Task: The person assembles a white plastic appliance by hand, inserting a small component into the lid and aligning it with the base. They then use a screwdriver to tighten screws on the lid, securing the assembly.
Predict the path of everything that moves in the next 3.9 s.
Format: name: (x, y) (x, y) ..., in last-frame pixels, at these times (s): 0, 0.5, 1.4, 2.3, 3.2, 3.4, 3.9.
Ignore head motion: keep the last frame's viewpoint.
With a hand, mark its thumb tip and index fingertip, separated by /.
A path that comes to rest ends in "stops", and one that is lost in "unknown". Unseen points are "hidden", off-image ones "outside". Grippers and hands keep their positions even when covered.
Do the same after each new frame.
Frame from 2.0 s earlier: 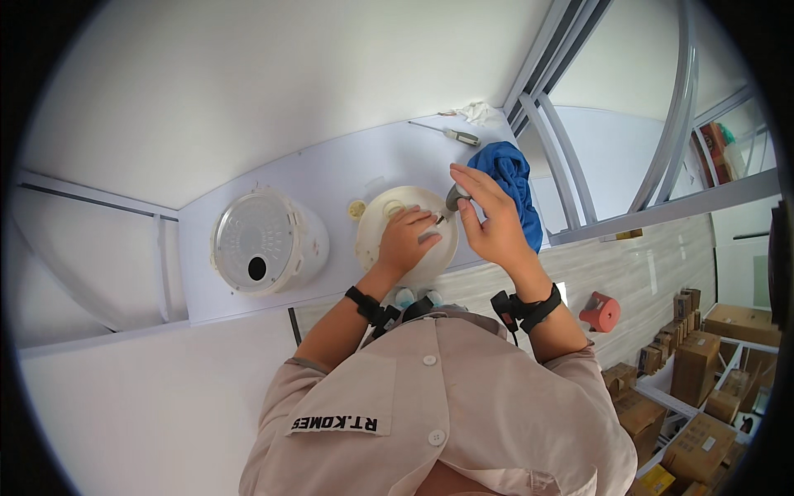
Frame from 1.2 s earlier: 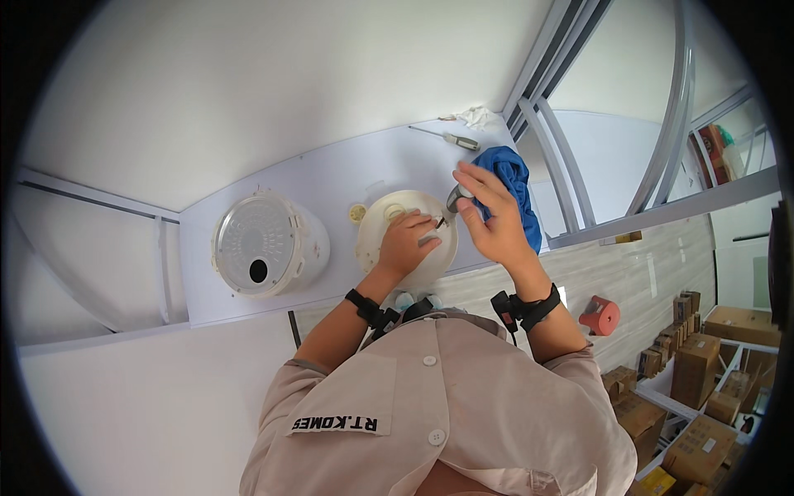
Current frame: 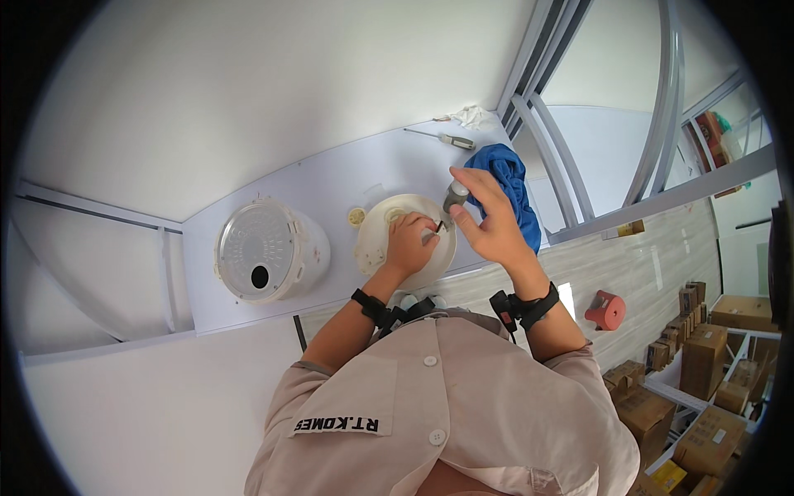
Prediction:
right hand: (454, 208)/(454, 171) (452, 211)/(451, 176) (446, 222)/(433, 186) (454, 213)/(454, 175) (454, 215)/(457, 181) (455, 214)/(456, 183) (444, 220)/(444, 194)

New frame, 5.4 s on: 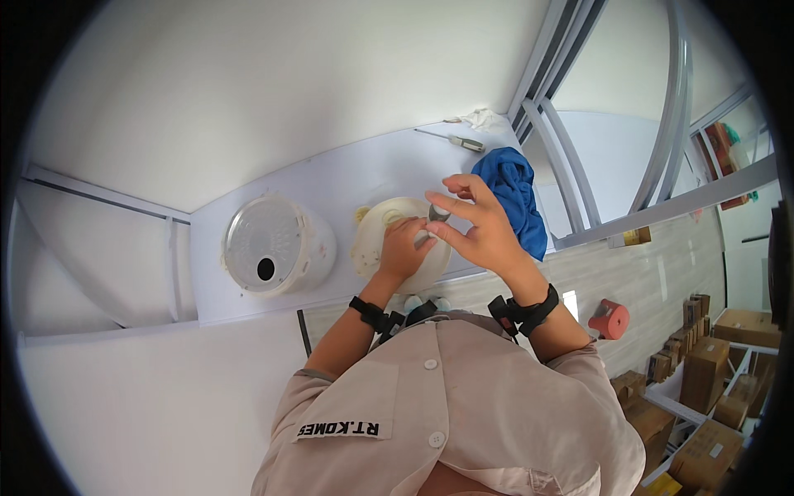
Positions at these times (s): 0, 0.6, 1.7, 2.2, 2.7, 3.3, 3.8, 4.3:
grey-handled screwdriver with white cap: (438, 215) (427, 214) (424, 211) (424, 214) (424, 208) (433, 199) (436, 201) (442, 210)
left hand: (433, 241)/(429, 224) (425, 240)/(419, 226) (427, 241)/(421, 227) (422, 236)/(419, 232) (425, 235)/(421, 230) (413, 233)/(407, 228) (402, 240)/(405, 231) (403, 233)/(403, 232)
right hand: (443, 216)/(432, 195) (431, 222)/(417, 194) (426, 215)/(418, 185) (432, 218)/(413, 189) (428, 216)/(412, 187) (437, 207)/(435, 174) (438, 206)/(438, 174) (444, 215)/(444, 184)

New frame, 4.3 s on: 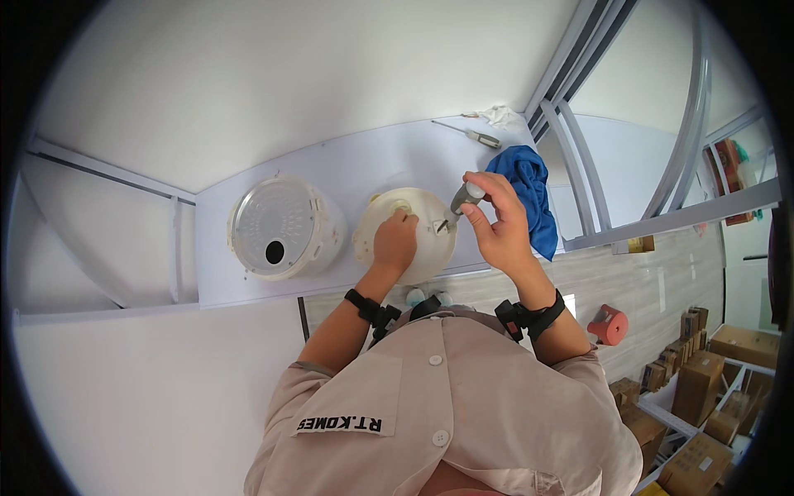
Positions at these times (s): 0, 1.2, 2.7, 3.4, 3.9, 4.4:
grey-handled screwdriver with white cap: (462, 202) (468, 199) (545, 201) (542, 196) (518, 195) (456, 200)
left hand: (414, 224)/(415, 223) (431, 229)/(428, 227) (471, 221)/(477, 216) (466, 220)/(469, 203) (406, 238)/(400, 224) (372, 253)/(356, 233)
right hand: (462, 207)/(465, 176) (466, 205)/(474, 175) (547, 205)/(551, 178) (544, 197)/(551, 168) (516, 187)/(515, 158) (459, 199)/(462, 168)

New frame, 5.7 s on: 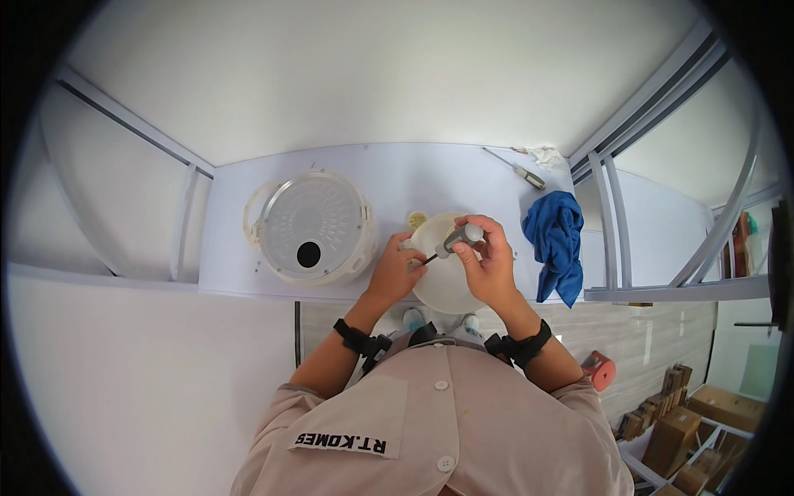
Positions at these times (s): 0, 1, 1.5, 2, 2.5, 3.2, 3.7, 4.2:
grey-handled screwdriver with white cap: (454, 241) (433, 262) (432, 250) (430, 248) (431, 244) (429, 251) (433, 241) (434, 245)
right hand: (453, 247)/(463, 219) (423, 273)/(426, 247) (433, 257)/(424, 221) (433, 261)/(425, 230) (433, 254)/(426, 228) (430, 256)/(416, 228) (431, 254)/(427, 220) (423, 252)/(421, 218)

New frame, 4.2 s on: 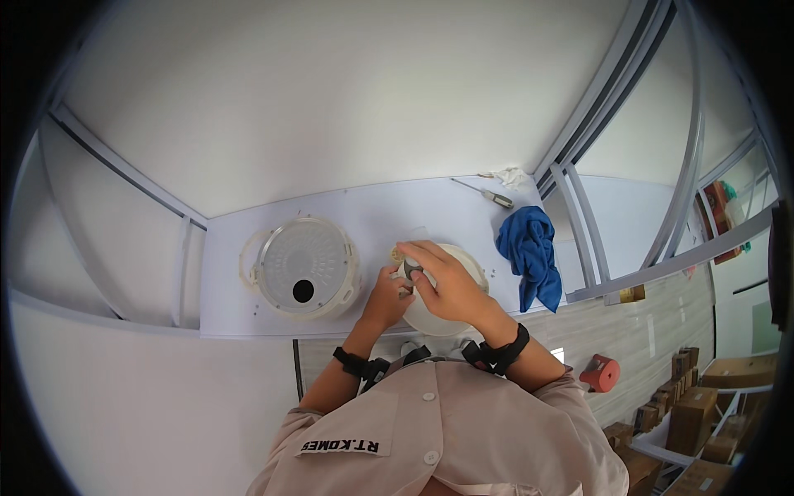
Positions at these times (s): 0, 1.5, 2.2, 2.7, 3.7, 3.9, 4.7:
grey-handled screwdriver with white cap: (412, 270) (413, 259) (472, 236) (549, 241) (563, 243) (564, 244) (576, 244)
left hand: (411, 297)/(409, 286) (410, 288)/(403, 282) (421, 280)/(417, 273) (481, 278)/(481, 273) (489, 279)/(487, 283) (492, 278)/(491, 285) (463, 282)/(461, 271)
right hand: (404, 278)/(397, 248) (422, 265)/(404, 233) (473, 243)/(483, 209) (550, 244)/(567, 215) (563, 248)/(574, 219) (565, 248)/(574, 220) (578, 234)/(582, 206)

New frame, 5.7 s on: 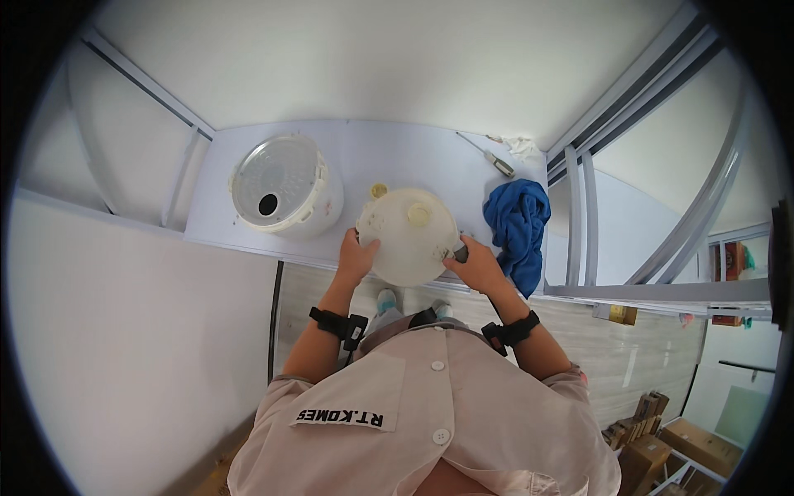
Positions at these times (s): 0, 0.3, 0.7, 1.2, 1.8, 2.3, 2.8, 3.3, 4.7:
grey-handled screwdriver with white cap: (462, 254) (466, 252) (473, 265) (488, 258) (477, 255) (468, 234) (475, 235) (504, 234) (541, 228)
round white plastic lid: (407, 237) (406, 235) (403, 231) (420, 243) (426, 218) (437, 232) (445, 222) (435, 204) (398, 214)
curved white plastic handle: hidden hidden hidden (438, 223) (434, 209) (445, 209) (457, 212) (486, 211) (500, 217)
left hand: (377, 241)/(365, 228) (376, 242)/(367, 223) (379, 216)/(383, 195) (389, 194)/(397, 174) (403, 220)/(394, 184) (423, 238)/(419, 196) (435, 241)/(431, 196) (415, 211)/(403, 174) (377, 210)/(367, 194)
right hand: (445, 261)/(458, 238) (447, 262)/(455, 239) (455, 270)/(446, 242) (459, 267)/(462, 240) (450, 264)/(459, 231) (434, 238)/(452, 182) (448, 229)/(463, 184) (466, 227)/(489, 180) (518, 213)/(536, 189)

